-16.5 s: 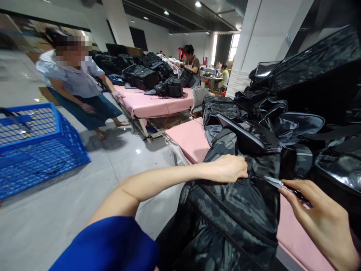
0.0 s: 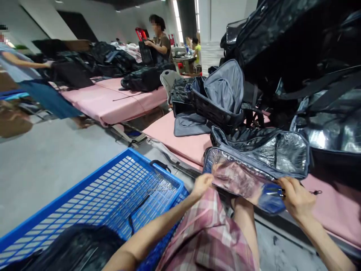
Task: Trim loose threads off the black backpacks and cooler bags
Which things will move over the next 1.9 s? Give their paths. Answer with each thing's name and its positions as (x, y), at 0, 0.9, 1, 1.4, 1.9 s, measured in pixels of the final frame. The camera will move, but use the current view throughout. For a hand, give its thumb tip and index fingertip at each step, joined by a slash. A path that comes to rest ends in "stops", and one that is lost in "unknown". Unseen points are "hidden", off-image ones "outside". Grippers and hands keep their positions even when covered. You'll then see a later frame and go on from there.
foil-lined camouflage cooler bag: (257, 166) (262, 179) (263, 178) (262, 179) (258, 173)
black thread snips: (284, 193) (272, 242) (276, 243) (275, 243) (276, 221)
left hand: (213, 174)/(215, 174) (230, 224)/(235, 221) (229, 228)/(235, 224) (238, 232)/(242, 227) (216, 198)/(216, 196)
right hand: (281, 182)/(280, 179) (258, 229)/(259, 246) (258, 230)/(259, 246) (258, 234)/(258, 239) (261, 214)/(261, 217)

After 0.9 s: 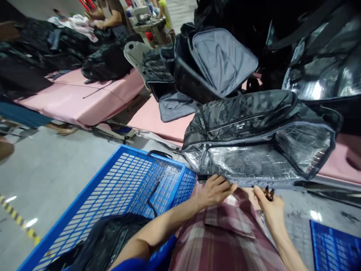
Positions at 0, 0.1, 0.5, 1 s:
black thread snips: (269, 195) (273, 195) (272, 195) (272, 178)
left hand: (230, 189)/(235, 185) (230, 192)/(235, 187) (238, 193)/(242, 189) (213, 170)/(213, 168)
right hand: (256, 187)/(258, 200) (257, 188)/(258, 200) (256, 192)/(257, 195) (257, 174)/(258, 177)

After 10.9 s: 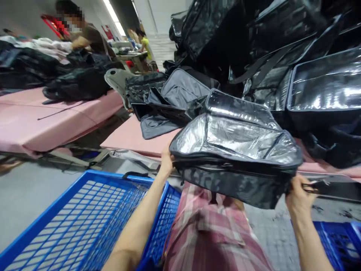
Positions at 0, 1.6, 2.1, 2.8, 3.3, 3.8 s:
foil-lined camouflage cooler bag: (234, 154) (246, 175) (246, 165) (238, 172) (234, 172) (235, 174)
black thread snips: (307, 187) hidden (301, 189) (256, 191) (239, 174) hidden
left hand: (177, 147)/(180, 146) (198, 185)/(197, 174) (210, 168)/(208, 173) (223, 172)/(212, 178) stops

